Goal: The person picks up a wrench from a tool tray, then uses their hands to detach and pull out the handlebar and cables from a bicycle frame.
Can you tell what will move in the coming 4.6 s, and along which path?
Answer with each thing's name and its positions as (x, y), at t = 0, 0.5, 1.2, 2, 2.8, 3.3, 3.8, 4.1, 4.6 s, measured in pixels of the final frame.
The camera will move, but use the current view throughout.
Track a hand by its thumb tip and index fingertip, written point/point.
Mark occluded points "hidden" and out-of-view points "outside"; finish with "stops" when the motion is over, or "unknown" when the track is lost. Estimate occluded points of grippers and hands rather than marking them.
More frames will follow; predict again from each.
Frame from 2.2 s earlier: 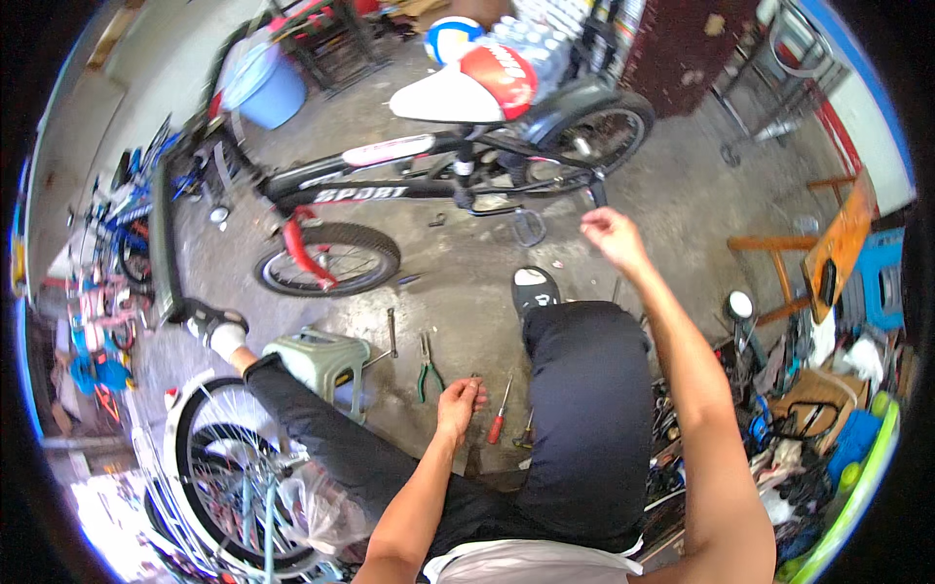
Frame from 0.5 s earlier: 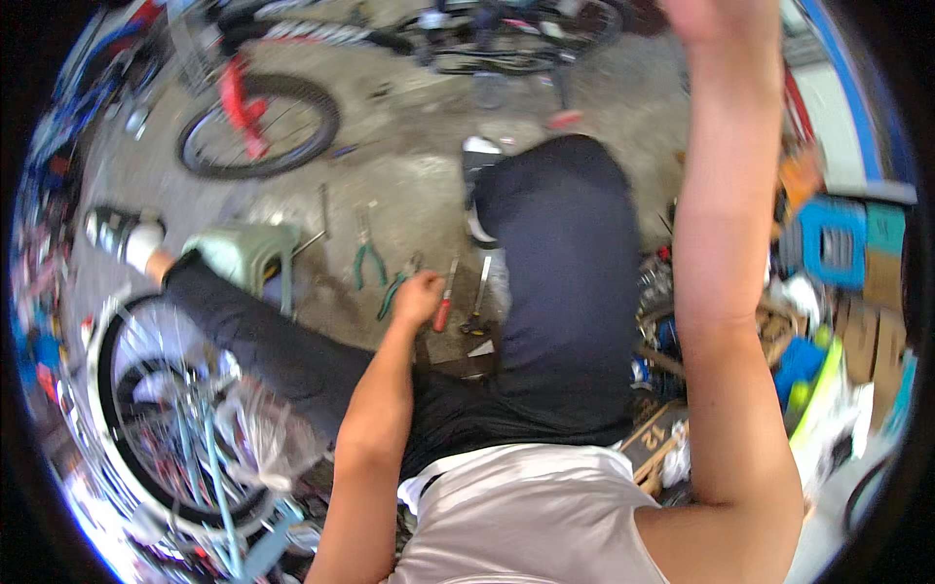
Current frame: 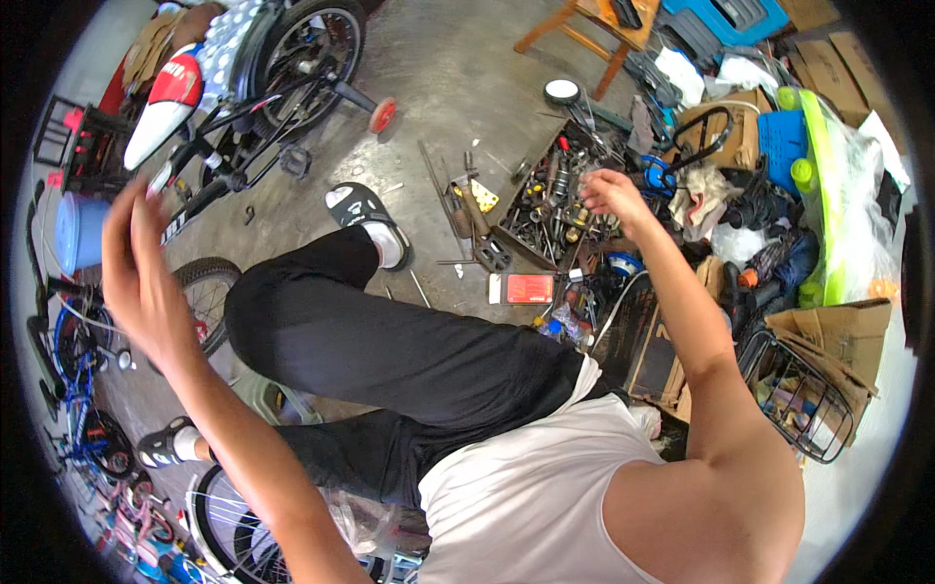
left hand: (146, 205)/(150, 180) (406, 144)/(399, 127) (417, 129)/(410, 112) (453, 152)/(460, 140) (404, 119)/(396, 101) (404, 130)/(395, 112) (415, 132)/(405, 115) (421, 129)/(411, 111) (472, 119)/(457, 107)
right hand: (586, 177)/(581, 181) (561, 246)/(562, 239) (546, 234)/(554, 227) (573, 157)/(571, 145) (573, 192)/(569, 183) (543, 206)/(546, 197) (535, 242)/(538, 239) (509, 219)/(518, 220) (511, 141)/(506, 143)

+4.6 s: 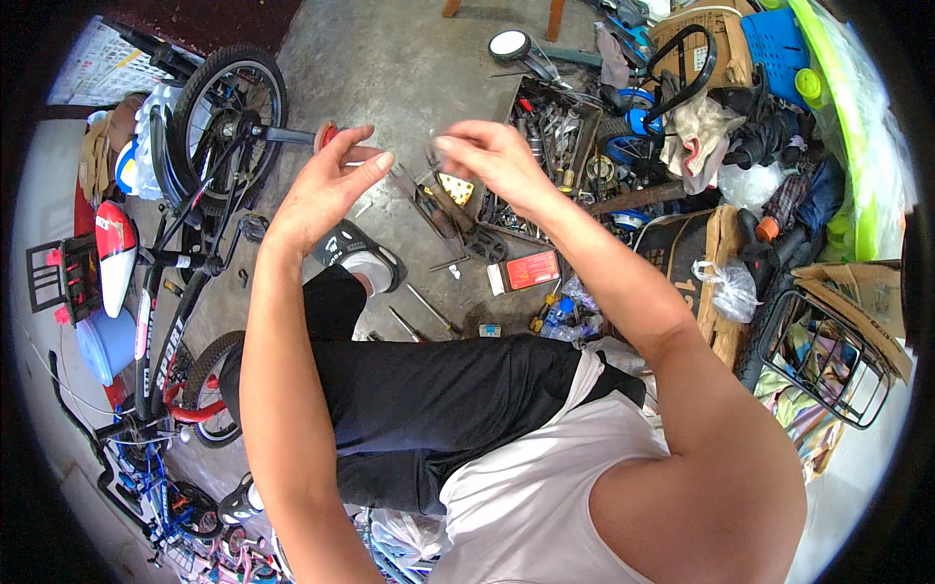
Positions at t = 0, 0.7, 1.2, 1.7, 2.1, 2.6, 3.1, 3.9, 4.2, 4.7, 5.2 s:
rusty open-ended wrench: (419, 165) (312, 123) (297, 129) (290, 127) (280, 141) (307, 121) (295, 133) (329, 131) (388, 164) hidden hidden
gray open-ended wrench: hidden hidden hidden hidden hidden hidden hidden hidden (514, 232) (496, 245) (160, 270)
left hand: (383, 153)/(372, 134) (324, 132)/(339, 144) (310, 136)/(325, 145) (307, 136)/(319, 146) (297, 148)/(310, 156) (319, 133)/(325, 148) (311, 141)/(318, 153) (329, 148)/(338, 145) (379, 175)/(380, 175) (379, 128)/(373, 113) (118, 340)/(117, 297)
right hand: (444, 150)/(444, 149) (507, 211)/(496, 203) (508, 215)/(502, 210) (522, 208)/(523, 206) (546, 206)/(539, 203) (570, 188)/(568, 184) (496, 211)/(504, 214) (496, 203)/(508, 204) (514, 221)/(514, 233) (497, 237)/(495, 248) (199, 312)/(201, 308)

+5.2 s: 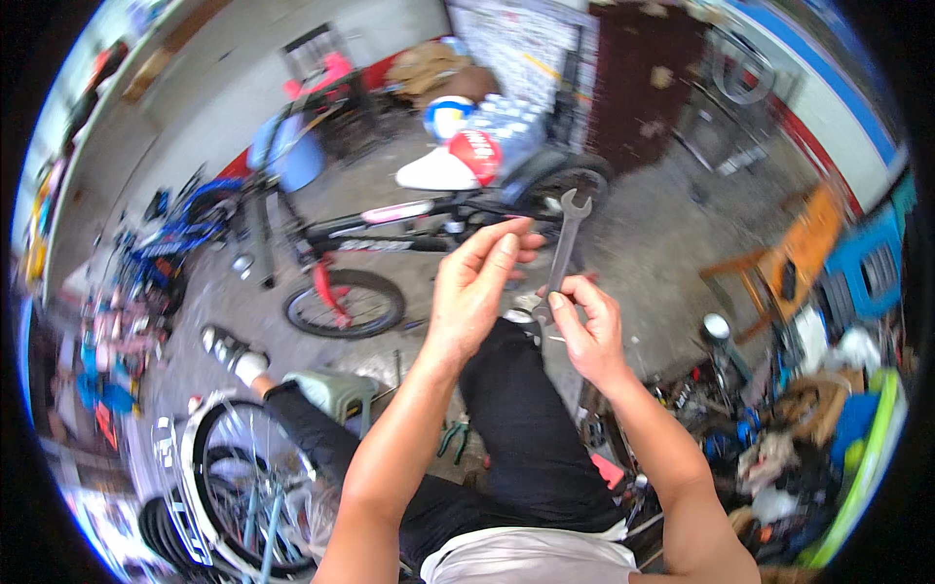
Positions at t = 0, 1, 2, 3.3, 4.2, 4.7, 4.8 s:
black and red SPORT children's bicycle: (424, 234) (424, 234) (416, 256) (410, 284) (418, 272) stops
gray open-ended wrench: (561, 255) (336, 272) (350, 286) (329, 278) (330, 299) (321, 302) (321, 303)
left hand: (516, 240)/(530, 222) (357, 292)/(357, 285) (326, 291)/(296, 309) (348, 373)/(309, 380) (337, 345)/(302, 355) stops
right hand: (554, 300)/(548, 298) (340, 251)/(333, 271) (331, 262)/(332, 277) (312, 277)/(341, 288) (329, 290)/(325, 299) (317, 298)/(321, 292) (319, 300)/(321, 293)

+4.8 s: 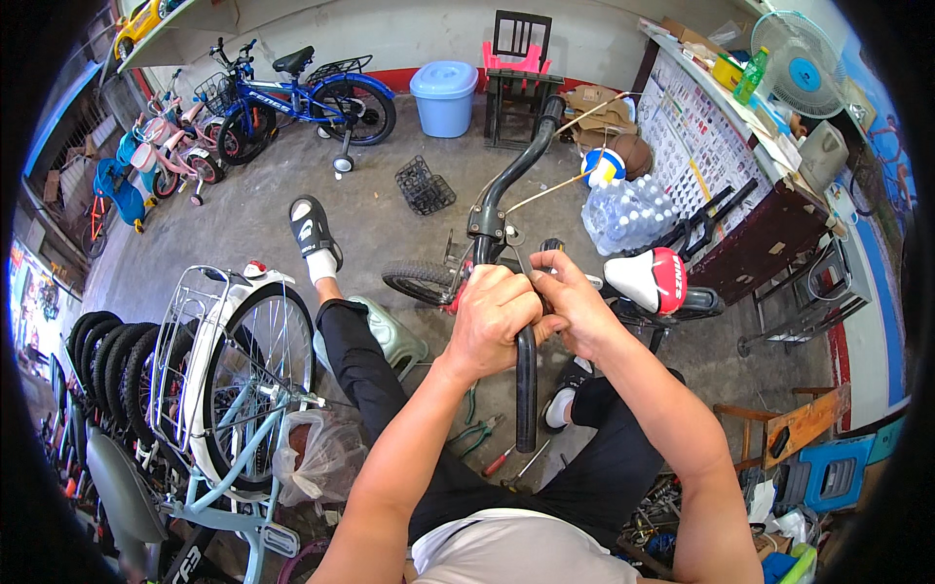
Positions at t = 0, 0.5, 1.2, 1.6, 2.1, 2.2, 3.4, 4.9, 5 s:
black and red SPORT children's bicycle: (574, 293) (567, 294) (570, 280) (580, 276) (578, 275) (578, 276) (573, 273) (580, 276) (580, 278)
gray open-ended wrench: (526, 274) (537, 199) (527, 272) (545, 221) (533, 208) (531, 207) (536, 213) (522, 257) (519, 257)
left hand: (561, 329)/(528, 321) (556, 333)/(521, 329) (557, 321)/(524, 316) (563, 306)/(529, 302) stops
right hand: (532, 272)/(526, 265) (540, 201)/(549, 192) (516, 276)/(529, 287) (513, 228)/(524, 214) (509, 221)/(511, 215) (509, 221)/(512, 215) (515, 222)/(520, 214) (516, 246)/(516, 257) (510, 244)/(511, 256)

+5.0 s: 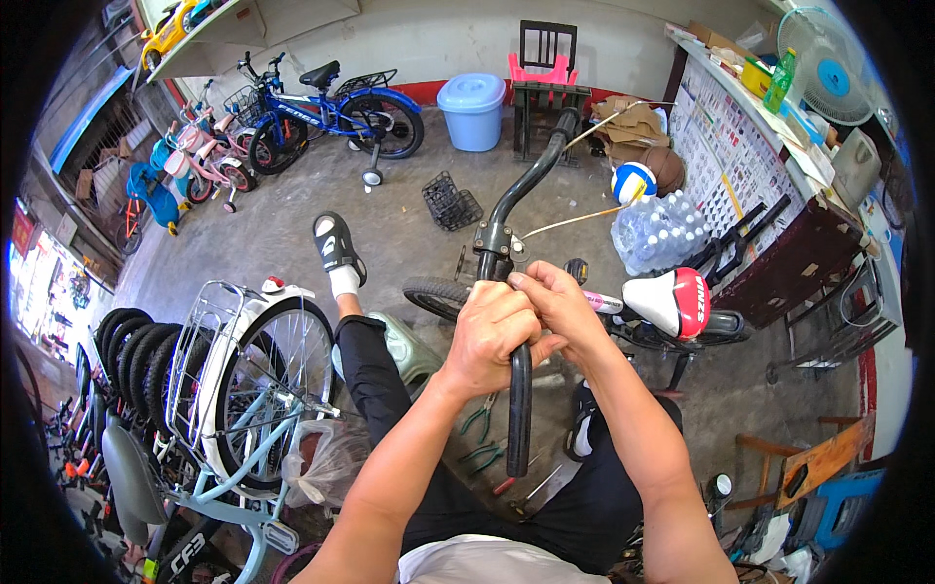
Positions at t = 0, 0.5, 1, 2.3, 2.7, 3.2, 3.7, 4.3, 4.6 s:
gray open-ended wrench: (524, 288) (557, 269) (534, 295) (546, 300) (546, 297) (565, 267) (536, 283) (530, 289) (528, 290)
right hand: (515, 274)/(517, 286) (554, 263)/(556, 266) (534, 277)/(530, 284) (537, 273)/(541, 282) (534, 272)/(537, 282) (566, 254)/(565, 266) (539, 282)/(533, 286) (533, 280)/(528, 283) (530, 279)/(525, 283)

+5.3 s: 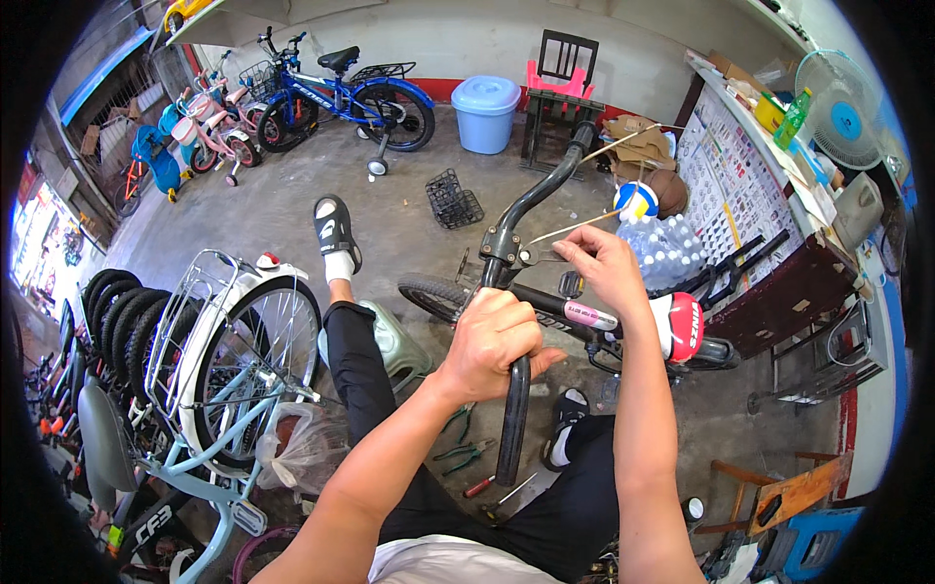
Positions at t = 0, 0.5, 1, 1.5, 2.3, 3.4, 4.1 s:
gray open-ended wrench: (562, 258) (550, 295) (548, 293) (548, 295) (572, 260) (562, 265) (558, 295)
right hand: (562, 244)/(568, 248) (552, 286)/(541, 289) (553, 293)/(549, 298) (556, 290)/(551, 296) (582, 266)/(572, 264) (567, 259)/(563, 255) (561, 303)/(562, 303)

